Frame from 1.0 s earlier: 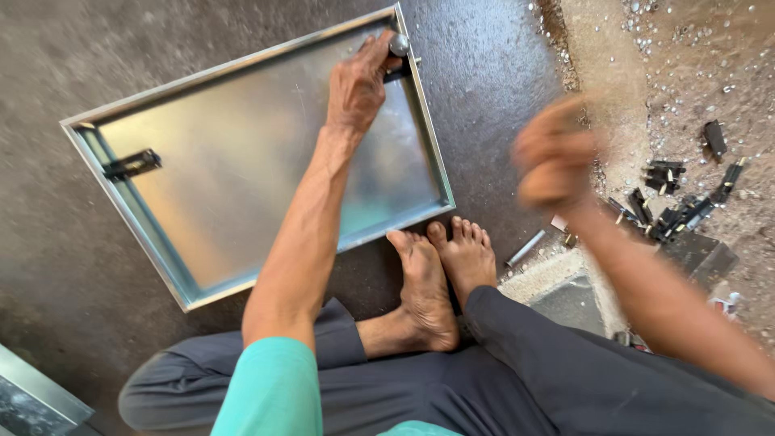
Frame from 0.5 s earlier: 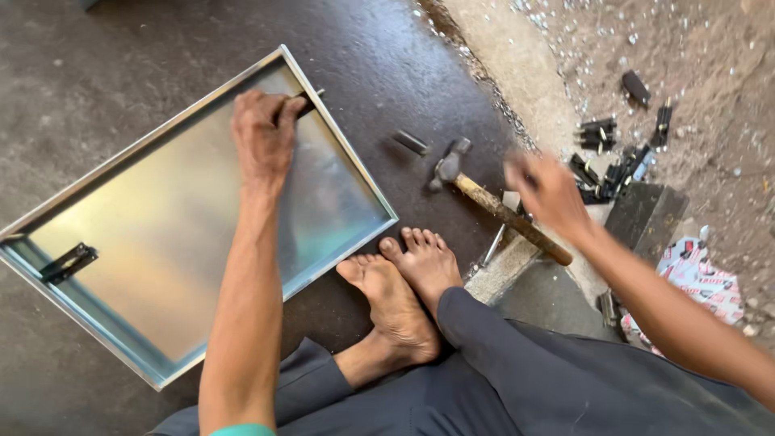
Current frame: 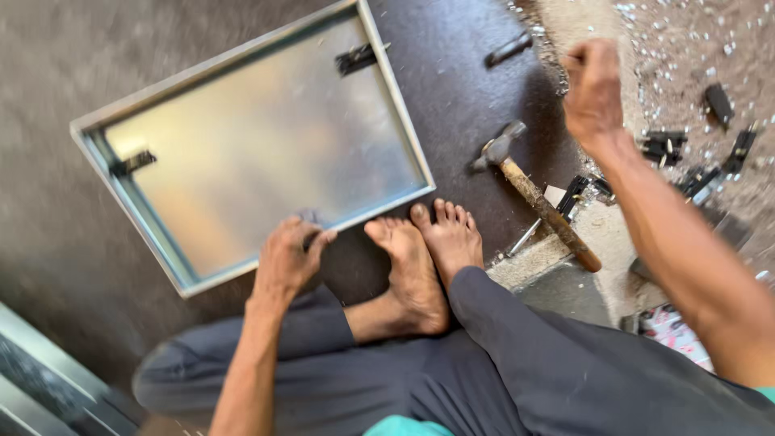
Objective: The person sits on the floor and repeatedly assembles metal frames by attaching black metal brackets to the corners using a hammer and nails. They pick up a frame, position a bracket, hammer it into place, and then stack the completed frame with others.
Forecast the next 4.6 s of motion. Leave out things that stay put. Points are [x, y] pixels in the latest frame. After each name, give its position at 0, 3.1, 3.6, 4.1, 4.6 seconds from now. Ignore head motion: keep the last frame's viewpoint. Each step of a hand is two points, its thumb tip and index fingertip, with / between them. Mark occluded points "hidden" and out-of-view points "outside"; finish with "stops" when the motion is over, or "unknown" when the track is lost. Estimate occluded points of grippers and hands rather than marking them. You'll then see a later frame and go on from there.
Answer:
shiny metal tray frame with two black brackets: [254, 148] [275, 144] [272, 145] [275, 149] [265, 169]
wooden-handled ball-peen hammer: [535, 197] [513, 43] [629, 44] [677, 86] [540, 180]
left hand: [333, 230]/[322, 230] [360, 29]/outside [357, 30]/outside [361, 30]/outside [372, 45]/[334, 13]
right hand: [567, 55]/[569, 60] [494, 160]/[491, 169] [518, 141]/[494, 147] [477, 148]/[469, 137] [558, 230]/[580, 225]

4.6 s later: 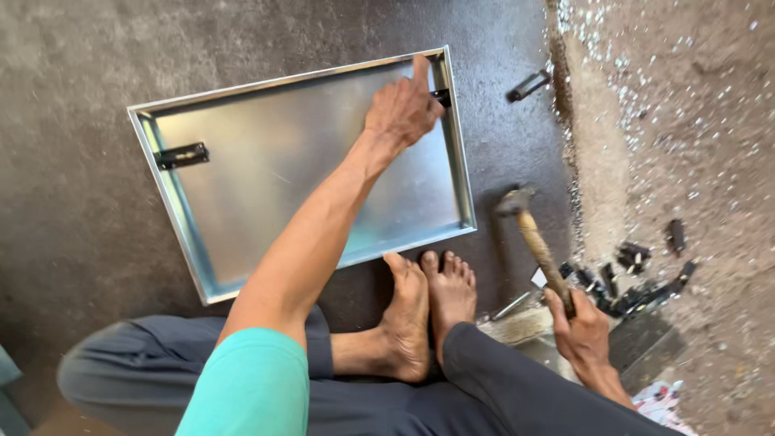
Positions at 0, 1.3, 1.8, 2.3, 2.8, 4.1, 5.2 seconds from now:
plain shiny metal tray frame: hidden hidden hidden outside outside [329, 127] [307, 136]
small black metal bracket: hidden hidden hidden hidden hidden [625, 279] [428, 181]
right hand: [545, 294]/[560, 294] outside [236, 291]/[213, 272] [240, 174]/[239, 164] outside [591, 285]/[608, 272] [557, 195]/[559, 200]

